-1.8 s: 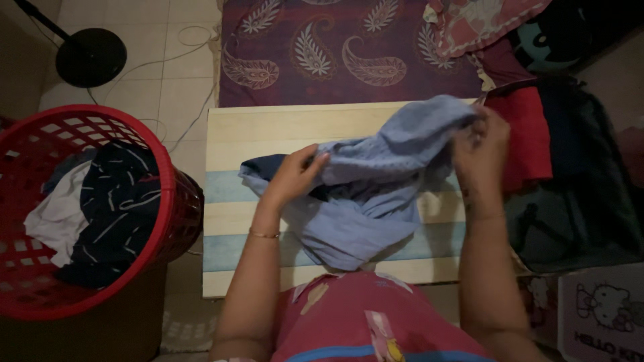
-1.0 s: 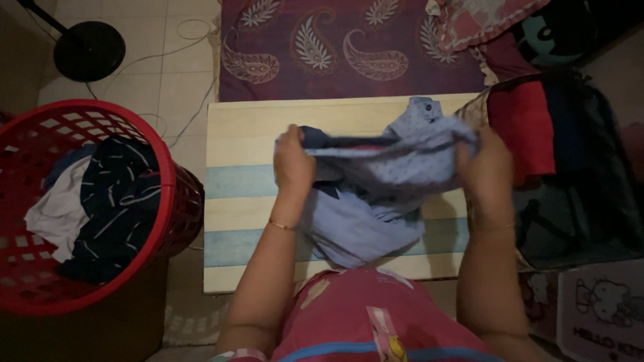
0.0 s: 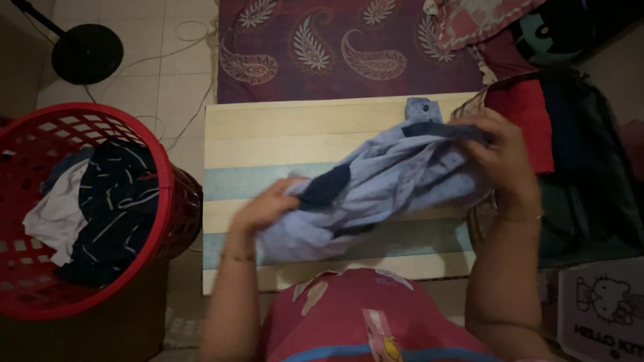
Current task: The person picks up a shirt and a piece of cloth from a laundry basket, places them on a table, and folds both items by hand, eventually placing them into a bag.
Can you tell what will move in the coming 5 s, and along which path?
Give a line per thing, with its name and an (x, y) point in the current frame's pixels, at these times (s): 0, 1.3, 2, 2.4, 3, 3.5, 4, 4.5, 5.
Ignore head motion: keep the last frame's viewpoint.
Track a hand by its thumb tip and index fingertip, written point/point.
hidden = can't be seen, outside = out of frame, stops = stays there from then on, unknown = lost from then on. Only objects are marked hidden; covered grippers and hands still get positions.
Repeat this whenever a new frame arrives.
light blue patterned button-up shirt: (377, 186) (350, 194) (353, 195) (352, 194) (350, 191) (355, 188) (358, 188) stops
left hand: (297, 206)/(315, 185) (329, 161)/(335, 152) (340, 181)/(342, 177) (332, 167)/(335, 154) (334, 163)/(341, 163) (337, 167)/(340, 152) (334, 175)/(336, 154) (346, 180)/(355, 175) (351, 187)/(346, 173)
right hand: (457, 137)/(453, 119) (379, 194)/(379, 172) (390, 179)/(383, 169) (379, 196)/(385, 173) (372, 185)/(373, 168) (379, 178)/(385, 156) (390, 167)/(394, 150) (387, 170)/(380, 155) (398, 166)/(390, 154)

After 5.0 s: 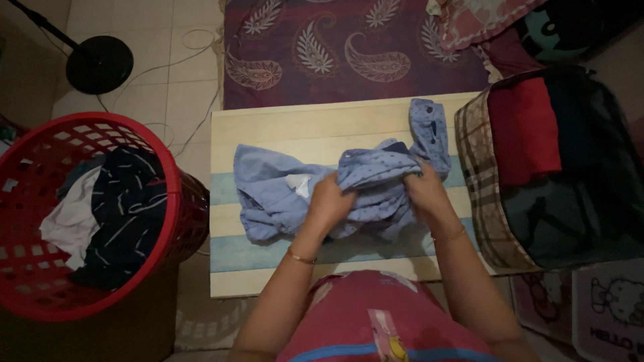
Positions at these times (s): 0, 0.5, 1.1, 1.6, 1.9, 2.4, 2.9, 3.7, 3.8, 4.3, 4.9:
left hand: (355, 190)/(350, 177) (367, 189)/(356, 177) (362, 186)/(358, 173) (351, 180)/(358, 173) (340, 175)/(341, 167) (348, 184)/(356, 178) (346, 178)/(358, 183) (348, 181)/(366, 181) (352, 187)/(367, 184) (302, 175)/(307, 170) (329, 181)/(322, 169)
right hand: (401, 169)/(393, 157) (400, 170)/(399, 152) (397, 167)/(398, 150) (384, 174)/(382, 162) (378, 177)/(373, 166) (379, 183)/(369, 178) (373, 197)/(365, 190) (394, 173)/(402, 159) (387, 189)/(392, 160) (545, 121)/(534, 111) (420, 152)/(413, 134)

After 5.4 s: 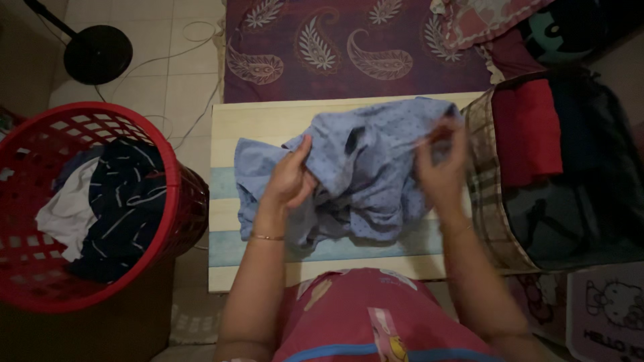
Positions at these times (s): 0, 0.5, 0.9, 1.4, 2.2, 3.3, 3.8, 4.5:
light blue patterned button-up shirt: (357, 179) (362, 182) (372, 192) (398, 202) (430, 190) (399, 170) (444, 131) (441, 195)
left hand: (310, 139)/(326, 152) (332, 153)/(336, 149) (335, 163)/(329, 149) (383, 171)/(391, 157) (334, 145)/(336, 124) (349, 129)/(372, 98) (370, 171)/(313, 73) (287, 262)/(306, 244)
right hand: (421, 141)/(436, 123) (433, 166)/(428, 146) (431, 208)/(439, 192) (419, 145)/(420, 142) (604, 142)/(637, 136) (457, 140)/(460, 97) (494, 77)/(559, 16) (449, 53)/outside

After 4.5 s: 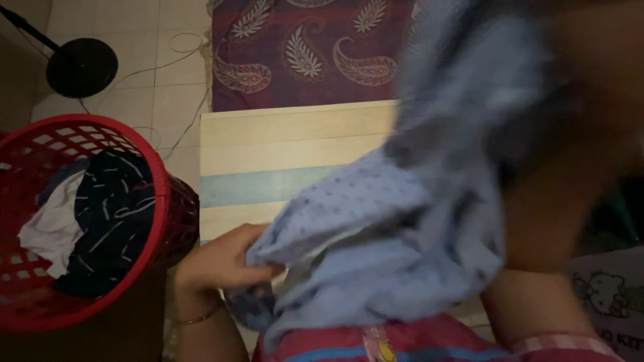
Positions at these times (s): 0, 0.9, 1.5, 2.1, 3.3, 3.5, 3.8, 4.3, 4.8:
light blue patterned button-up shirt: (423, 206) (351, 193) (339, 197) (336, 196) (332, 199) (331, 196) (332, 200) (337, 200) (337, 202)
left hand: (273, 277)/(293, 258) (307, 228)/(303, 222) (310, 242)/(293, 235) (285, 179)/(274, 163) (306, 161)/(304, 161) (307, 161)/(306, 158) (306, 163)/(304, 161) (325, 168)/(326, 165) (335, 180)/(334, 177)
right hand: (426, 69)/(470, 7) (416, 189)/(416, 182) (383, 236)/(388, 223) (379, 165)/(382, 160) (340, 185)/(346, 180) (342, 189)/(348, 187) (346, 193)/(352, 191) (347, 168)/(354, 172) (342, 180)/(344, 181)

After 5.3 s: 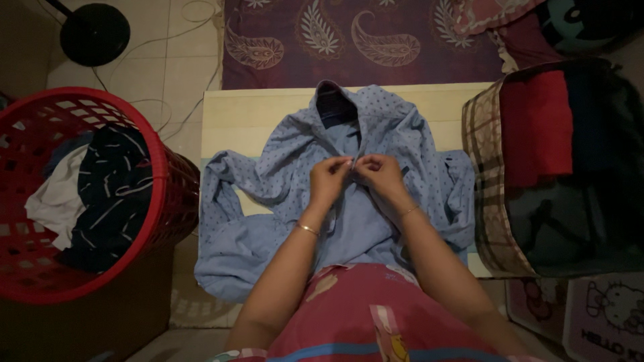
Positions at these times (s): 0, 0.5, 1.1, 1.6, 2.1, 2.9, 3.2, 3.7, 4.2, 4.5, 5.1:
left hand: (349, 164)/(348, 160) (347, 157)/(345, 156) (333, 162)/(331, 156) (340, 174)/(335, 171) (345, 176)/(346, 176) (347, 174)/(345, 172) (353, 177)/(346, 175) (344, 169)/(344, 168) (338, 208)/(335, 204) (335, 196)/(331, 196) (350, 202)/(352, 200)
right hand: (357, 167)/(355, 168) (354, 162)/(355, 162) (363, 168)/(367, 160) (359, 173)/(362, 171) (351, 180)/(356, 180) (351, 178)/(356, 177) (350, 179)/(357, 177) (357, 173)/(355, 177) (360, 205)/(364, 197) (361, 204)/(372, 200) (356, 207)/(362, 202)

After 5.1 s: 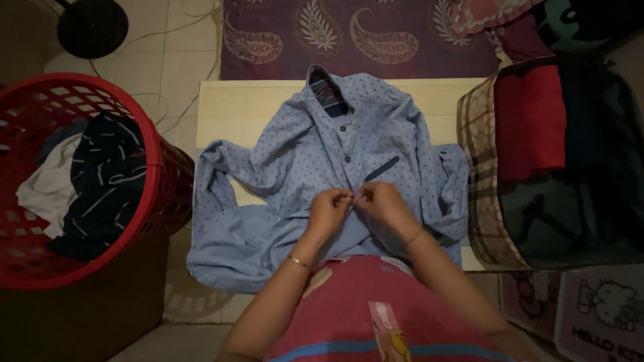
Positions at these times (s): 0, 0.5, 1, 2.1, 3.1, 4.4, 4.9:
left hand: (348, 197)/(351, 195) (348, 197)/(348, 194) (348, 194)/(346, 195) (329, 226)/(324, 209) (352, 218)/(352, 217) (352, 205)/(349, 205) (348, 190)/(342, 181)
right hand: (355, 203)/(361, 198) (359, 196)/(358, 198) (351, 194)/(357, 193) (363, 229)/(368, 215) (360, 212)/(371, 210) (358, 207)/(364, 207) (358, 191)/(357, 198)

